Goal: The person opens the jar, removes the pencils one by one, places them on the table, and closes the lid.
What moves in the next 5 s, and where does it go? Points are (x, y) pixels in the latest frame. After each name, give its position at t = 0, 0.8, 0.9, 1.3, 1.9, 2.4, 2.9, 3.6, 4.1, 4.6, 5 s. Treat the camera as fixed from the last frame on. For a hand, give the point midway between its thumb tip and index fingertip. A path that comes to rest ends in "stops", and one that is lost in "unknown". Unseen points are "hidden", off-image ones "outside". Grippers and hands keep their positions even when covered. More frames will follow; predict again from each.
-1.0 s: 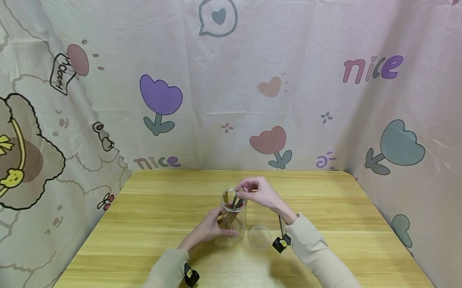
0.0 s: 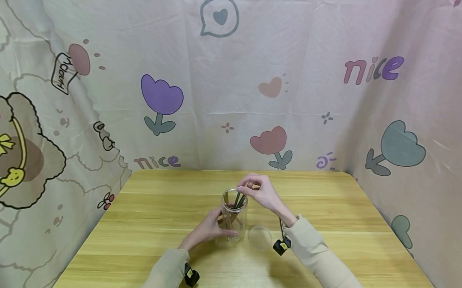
green pencil: (233, 206) (237, 203) (237, 202) (242, 195) (252, 184) (263, 178) (267, 175) (274, 176) (282, 179) (284, 182) (286, 190)
right hand: (233, 190) (239, 184) (240, 184) (246, 179) (267, 166) (279, 162) (284, 159) (289, 159) (290, 159) (286, 163) (283, 169)

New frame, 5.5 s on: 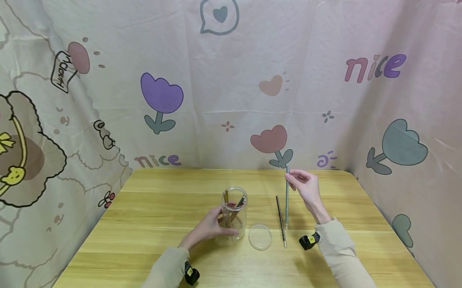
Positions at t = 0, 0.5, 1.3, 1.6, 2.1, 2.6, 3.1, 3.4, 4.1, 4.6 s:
green pencil: (287, 198) (288, 203) (288, 212) (287, 215) (287, 217) (285, 219) stops
right hand: (283, 175) (282, 182) (282, 190) (281, 193) (280, 196) (278, 199) stops

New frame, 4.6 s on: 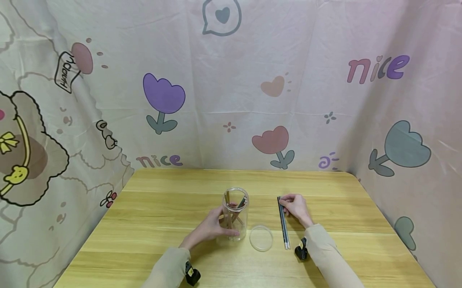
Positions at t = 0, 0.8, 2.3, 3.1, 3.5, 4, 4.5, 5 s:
right hand: (277, 202) (278, 200) (260, 188) (248, 192) (243, 195) (241, 196) (238, 198) (234, 195)

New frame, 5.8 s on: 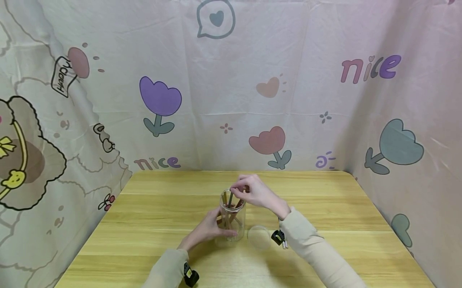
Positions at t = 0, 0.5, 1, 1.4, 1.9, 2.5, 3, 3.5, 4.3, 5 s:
green pencil: (230, 209) (229, 209) (230, 207) (233, 204) (236, 200) (238, 197) (241, 191) (246, 185) (257, 177) (269, 171)
right hand: (226, 193) (225, 195) (227, 191) (233, 183) (238, 177) (240, 174) (245, 172) (253, 169) (266, 163) (282, 156)

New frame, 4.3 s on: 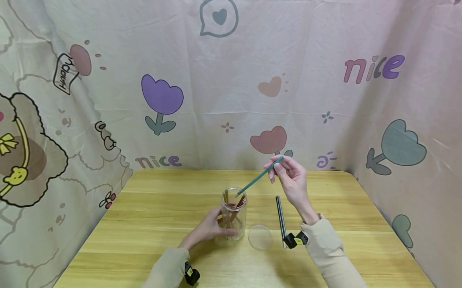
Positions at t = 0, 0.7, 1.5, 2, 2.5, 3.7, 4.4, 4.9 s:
green pencil: (259, 177) (271, 171) (286, 179) (288, 185) (288, 193) (289, 205) (288, 212) (287, 215)
right hand: (269, 162) (285, 156) (292, 156) (288, 160) (284, 167) (280, 182) (280, 188) (279, 192)

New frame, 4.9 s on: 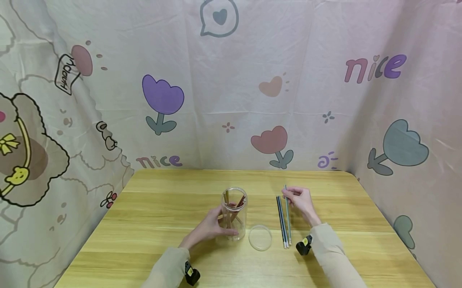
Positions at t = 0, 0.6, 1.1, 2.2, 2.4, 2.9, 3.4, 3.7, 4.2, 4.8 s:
right hand: (280, 192) (280, 195) (280, 199) (278, 203) (278, 203) (278, 203) (278, 203) (278, 203) (279, 202) (278, 195)

